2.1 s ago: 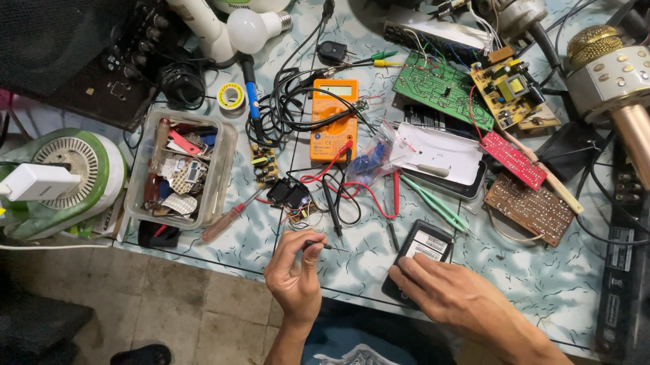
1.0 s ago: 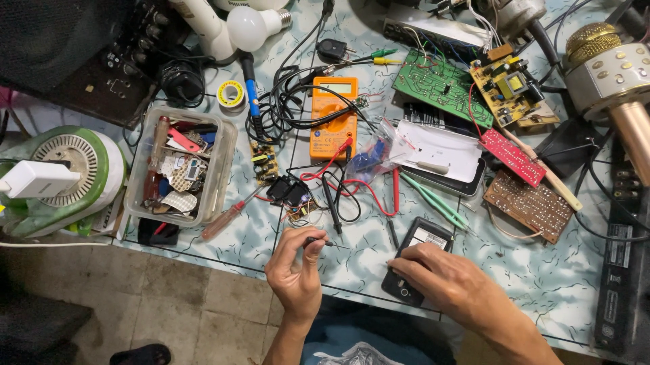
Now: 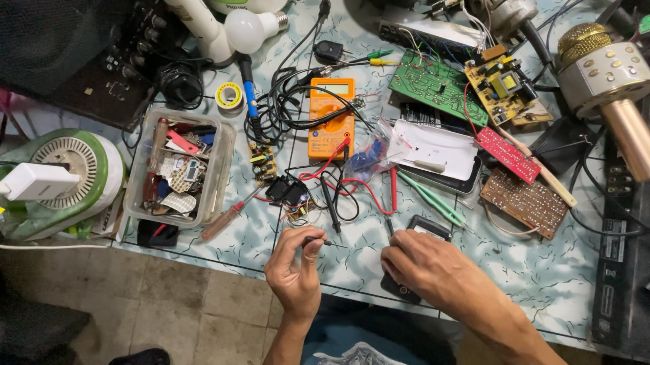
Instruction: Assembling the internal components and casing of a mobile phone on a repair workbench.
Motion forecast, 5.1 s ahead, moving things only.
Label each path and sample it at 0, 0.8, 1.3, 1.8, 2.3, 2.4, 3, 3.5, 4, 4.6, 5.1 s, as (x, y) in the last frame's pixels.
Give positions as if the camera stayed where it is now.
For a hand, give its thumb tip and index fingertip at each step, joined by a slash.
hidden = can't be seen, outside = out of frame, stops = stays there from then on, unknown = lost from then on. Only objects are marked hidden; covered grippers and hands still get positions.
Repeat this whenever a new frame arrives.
small black precision screwdriver: (321, 241) (319, 243) (319, 243) (318, 242) (319, 242) (319, 242) (321, 242) (324, 243) (335, 250) (367, 264) (386, 268)
left hand: (316, 238)/(322, 236) (315, 238)/(320, 236) (315, 239)/(320, 237) (315, 238)/(320, 237) (315, 239)/(321, 236) (316, 239)/(321, 235) (318, 239)/(322, 235) (319, 240)/(325, 237) (333, 247)/(338, 245) (372, 267)/(372, 259) (396, 272)/(394, 261)
right hand: (386, 262)/(392, 262) (401, 268)/(403, 264) (401, 274)/(402, 271) (399, 274)/(404, 273) (421, 280)/(396, 268) (420, 280)/(395, 268) (404, 275)/(398, 259) (441, 321)/(484, 331) (436, 325)/(478, 338) (451, 277)/(455, 281) (441, 273)/(447, 271)

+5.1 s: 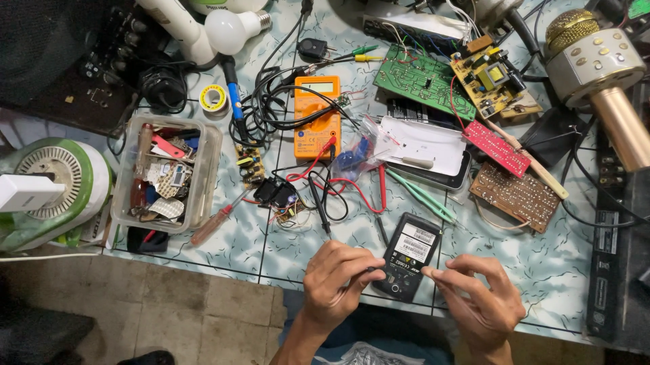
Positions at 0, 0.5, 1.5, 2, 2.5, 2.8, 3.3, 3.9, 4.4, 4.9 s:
small black precision screwdriver: (374, 269) (381, 268) (382, 268) (383, 268) (389, 268) (389, 271) (387, 273) (387, 273) (387, 276) (380, 273)
left hand: (383, 272)/(381, 261) (388, 271)/(386, 261) (390, 271)/(389, 259) (392, 271)/(391, 259) (391, 272)/(392, 258) (392, 272)/(395, 258) (387, 266)/(402, 263) (390, 273)/(395, 264) (379, 266)/(400, 267) (389, 274)/(392, 267)
right hand: (431, 271)/(437, 269) (421, 271)/(448, 267) (427, 266)/(445, 257) (421, 264)/(430, 252) (403, 272)/(405, 262) (398, 268)/(401, 262) (397, 271)/(396, 265) (399, 270)/(394, 257) (393, 271)/(394, 265) (389, 272)/(393, 266)

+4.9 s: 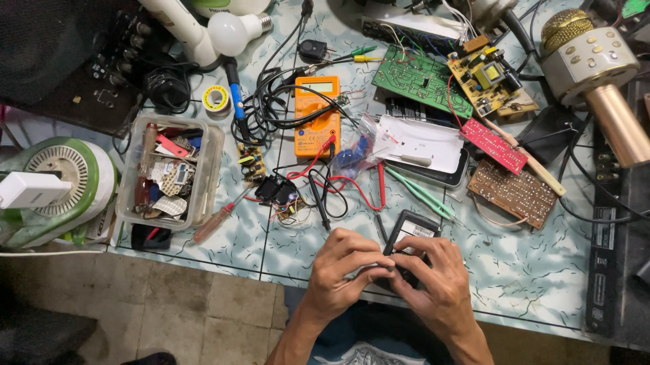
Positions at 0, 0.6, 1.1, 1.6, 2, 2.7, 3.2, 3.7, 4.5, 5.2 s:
left hand: (387, 267)/(390, 261) (389, 275)/(389, 261) (387, 267)/(398, 259) (383, 263)/(399, 264) (390, 273)/(395, 270) (390, 274)/(398, 274) (390, 272)/(393, 269) (391, 275)/(397, 273) (393, 283)/(393, 267) (391, 278)/(390, 274)

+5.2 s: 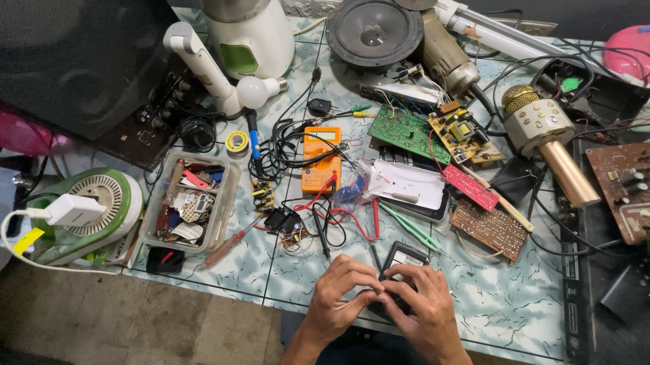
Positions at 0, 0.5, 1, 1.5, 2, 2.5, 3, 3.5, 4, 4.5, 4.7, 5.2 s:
left hand: (382, 290)/(381, 287) (383, 290)/(393, 288) (383, 286)/(386, 287) (373, 289)/(399, 291) (388, 285)/(391, 289) (369, 285)/(387, 298) (377, 286)/(395, 294) (386, 287)/(384, 282) (366, 282)/(384, 282) (373, 280)/(385, 284) (382, 289)/(381, 285) (381, 283)/(385, 283)
right hand: (380, 293)/(381, 286) (379, 296)/(386, 290) (395, 287)/(386, 275) (385, 295)/(386, 288) (390, 291)/(383, 283) (394, 289)/(385, 278) (385, 290)/(384, 294) (382, 286)/(379, 282) (380, 288)/(379, 288) stops

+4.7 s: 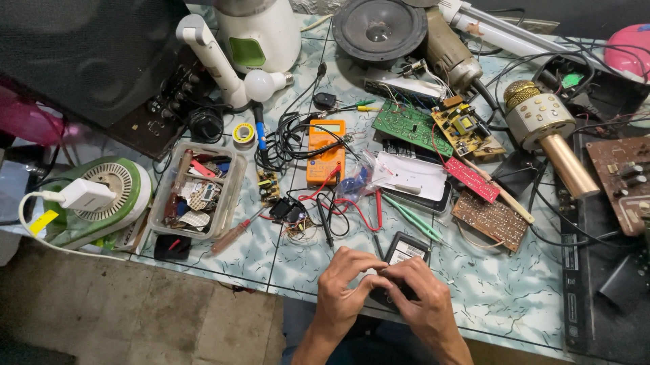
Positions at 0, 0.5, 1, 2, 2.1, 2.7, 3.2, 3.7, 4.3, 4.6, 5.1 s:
left hand: (386, 272)/(386, 268) (385, 267)/(390, 266) (365, 269)/(383, 272) (385, 276)/(391, 266) (389, 279)/(388, 268) (383, 267)/(391, 274) (387, 268)/(396, 267) (374, 264)/(387, 272) (371, 277)/(394, 278) (388, 274)/(386, 267) (372, 265)/(387, 267)
right hand: (383, 280)/(384, 274) (385, 277)/(389, 282) (389, 279)/(382, 269) (388, 279)/(387, 279) (387, 278)/(386, 277) (382, 277)/(384, 278) (402, 270)/(392, 262) (398, 270)/(390, 263) (389, 277)/(383, 276) (384, 279)/(383, 273) (391, 275)/(383, 271)

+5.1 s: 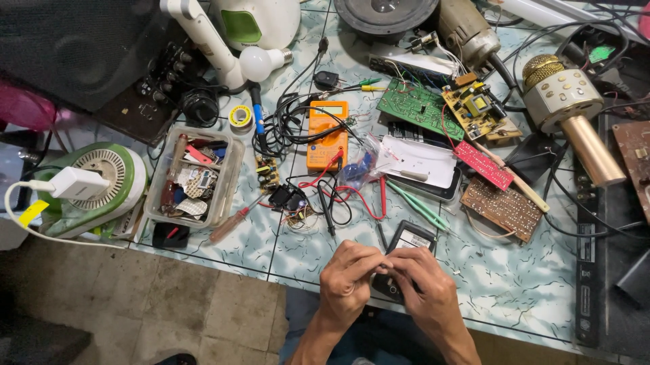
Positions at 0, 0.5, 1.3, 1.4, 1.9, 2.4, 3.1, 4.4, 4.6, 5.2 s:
small black precision screwdriver: hidden hidden hidden hidden hidden hidden (375, 267) (377, 262) (368, 261) (371, 314)
left hand: (373, 259)/(389, 261) (367, 268)/(391, 270) (390, 274)/(389, 264) (395, 274)/(392, 267) (385, 264)/(394, 269) (386, 265)/(393, 272) (393, 272)/(387, 266) (388, 265)/(384, 259) (378, 264)/(374, 261) (367, 302)/(366, 300)
right hand: (393, 268)/(386, 263) (395, 267)/(387, 263) (383, 276)/(385, 267) (384, 277)/(384, 267) (385, 276)/(387, 271) (383, 278)/(385, 272) (434, 182)/(436, 174) (422, 289)/(424, 281) (419, 290)/(422, 283) (415, 284)/(416, 280)

